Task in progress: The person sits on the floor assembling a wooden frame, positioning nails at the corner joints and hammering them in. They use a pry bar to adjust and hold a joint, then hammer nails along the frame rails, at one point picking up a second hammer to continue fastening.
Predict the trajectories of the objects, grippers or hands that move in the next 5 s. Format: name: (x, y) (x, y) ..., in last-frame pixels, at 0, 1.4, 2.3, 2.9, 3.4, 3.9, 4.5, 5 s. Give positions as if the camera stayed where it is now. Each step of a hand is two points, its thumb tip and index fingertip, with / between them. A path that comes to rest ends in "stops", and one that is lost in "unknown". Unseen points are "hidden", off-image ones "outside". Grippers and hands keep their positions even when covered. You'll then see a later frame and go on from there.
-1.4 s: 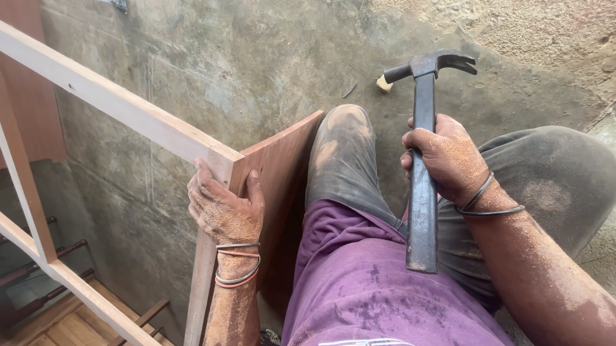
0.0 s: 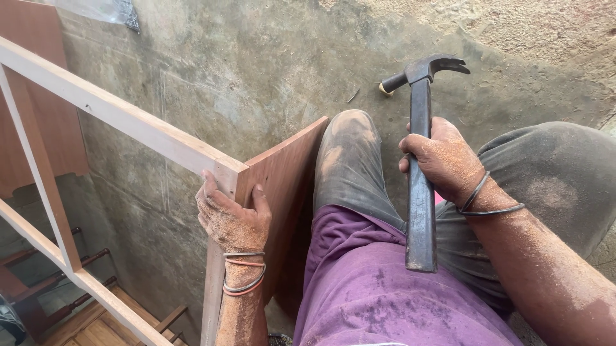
claw hammer with long steel handle: (421, 149) (420, 146) (419, 149) (425, 134) (417, 101) (301, 125) (97, 224) (229, 170)
left hand: (259, 187)/(202, 171) (258, 184)/(203, 172) (258, 187)/(206, 174) (257, 194)/(206, 182) (248, 227)/(238, 210) (249, 230)/(236, 215) (264, 232)/(225, 216) (272, 217)/(221, 205)
right hand: (405, 142)/(409, 139) (405, 141)/(415, 138) (403, 146)/(412, 142) (408, 131)/(414, 131) (395, 103)/(402, 104) (331, 110)/(275, 112) (30, 253)/(96, 177) (235, 187)/(234, 168)

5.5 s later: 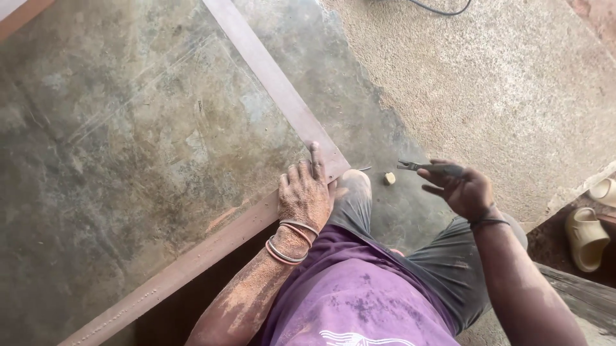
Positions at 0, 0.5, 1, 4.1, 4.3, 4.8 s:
claw hammer with long steel handle: (433, 169) (461, 179) (458, 224) (446, 253) (454, 242) (472, 225)
left hand: (339, 186)/(311, 140) (336, 184)/(319, 140) (336, 188)/(317, 133) (341, 196)/(332, 138) (338, 196)/(334, 133) (337, 179)/(333, 117)
right hand: (446, 167)/(430, 160) (463, 204)/(456, 184) (452, 245)/(442, 234) (447, 276)/(444, 278) (455, 255)/(450, 255) (465, 226)/(461, 226)

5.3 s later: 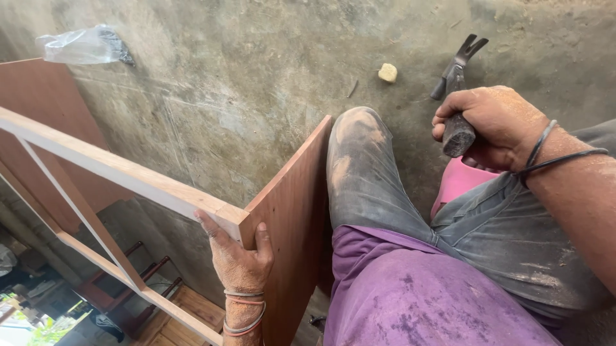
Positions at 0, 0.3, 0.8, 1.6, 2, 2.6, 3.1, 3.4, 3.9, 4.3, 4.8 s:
claw hammer with long steel handle: (456, 96) (453, 97) (418, 90) outside (193, 325) (196, 333) (199, 330) (197, 323) (136, 339) (78, 333) (154, 261)
left hand: (262, 224)/(192, 214) (262, 226)/(190, 215) (261, 244)/(228, 227) (275, 251)/(231, 244) (282, 236)/(267, 227) (285, 222)/(270, 215) (273, 235)/(258, 228) (271, 242)/(257, 235) (268, 251)/(236, 243) (246, 311)/(206, 287) (236, 299)/(218, 302)
right hand: (449, 109)/(441, 119) (445, 105)/(441, 110) (419, 75)/(409, 88) outside/(145, 331) outside/(218, 307) outside/(218, 313) outside/(224, 309) outside/(221, 306) outside/(172, 310) outside (43, 258)/(101, 218)

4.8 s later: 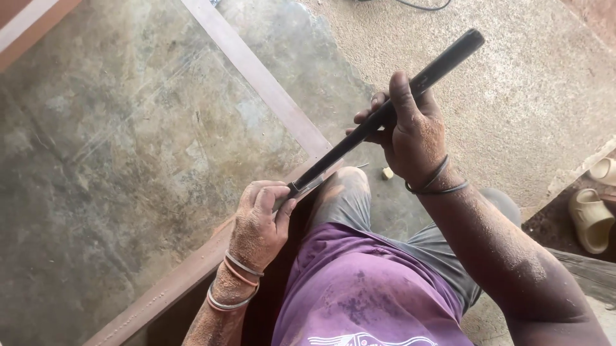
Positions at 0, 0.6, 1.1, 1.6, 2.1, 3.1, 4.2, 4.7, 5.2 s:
claw hammer with long steel handle: (371, 125) (399, 113) (397, 114) (398, 111) (477, 110) (442, 169) (447, 175) (434, 159) (453, 178)
left hand: (293, 200)/(285, 189) (314, 188)/(308, 180) (317, 196)/(301, 172) (317, 196)/(306, 175) (312, 194)/(311, 177) (313, 188)/(297, 169) (312, 190)/(296, 169) (314, 188)/(293, 152) (309, 187)/(285, 163)
right hand: (400, 77)/(387, 90) (425, 66)/(426, 74) (413, 69)/(419, 73) (415, 68)/(422, 70) (527, 64)/(533, 75) (458, 155)/(456, 158) (437, 184)/(446, 182) (424, 166)/(423, 162) (449, 166)/(440, 161)

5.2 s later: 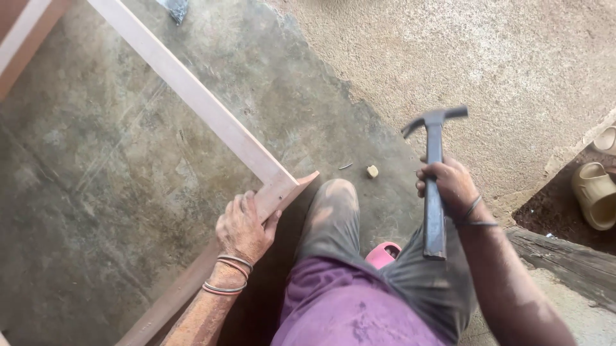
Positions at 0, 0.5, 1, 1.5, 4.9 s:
claw hammer with long steel handle: (434, 178) (405, 262) (317, 327) (257, 294) (503, 275)
left hand: (277, 211)/(250, 191) (280, 191)/(253, 178) (278, 184)/(259, 139) (284, 140)/(282, 121) unknown
right hand: (427, 167)/(421, 159) (400, 249)/(400, 249) (315, 309)/(315, 307) (247, 293)/(250, 289) (513, 263)/(505, 261)

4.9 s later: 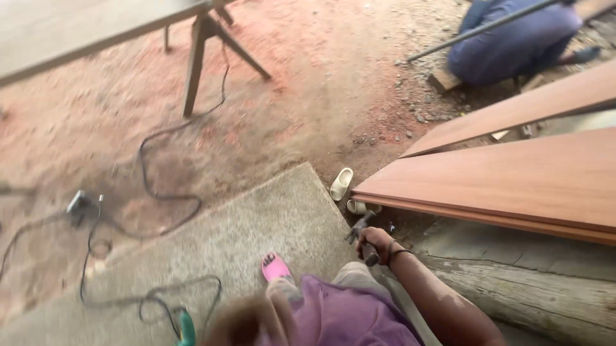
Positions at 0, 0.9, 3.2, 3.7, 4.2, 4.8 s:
claw hammer with long steel handle: (366, 242) (254, 135) (332, 160) (369, 116) (311, 175) (352, 341)
claw hammer with dark handle: hidden hidden hidden hidden (255, 100) (226, 203)
right hand: (360, 237)/(358, 240) (393, 131)/(397, 129) unknown

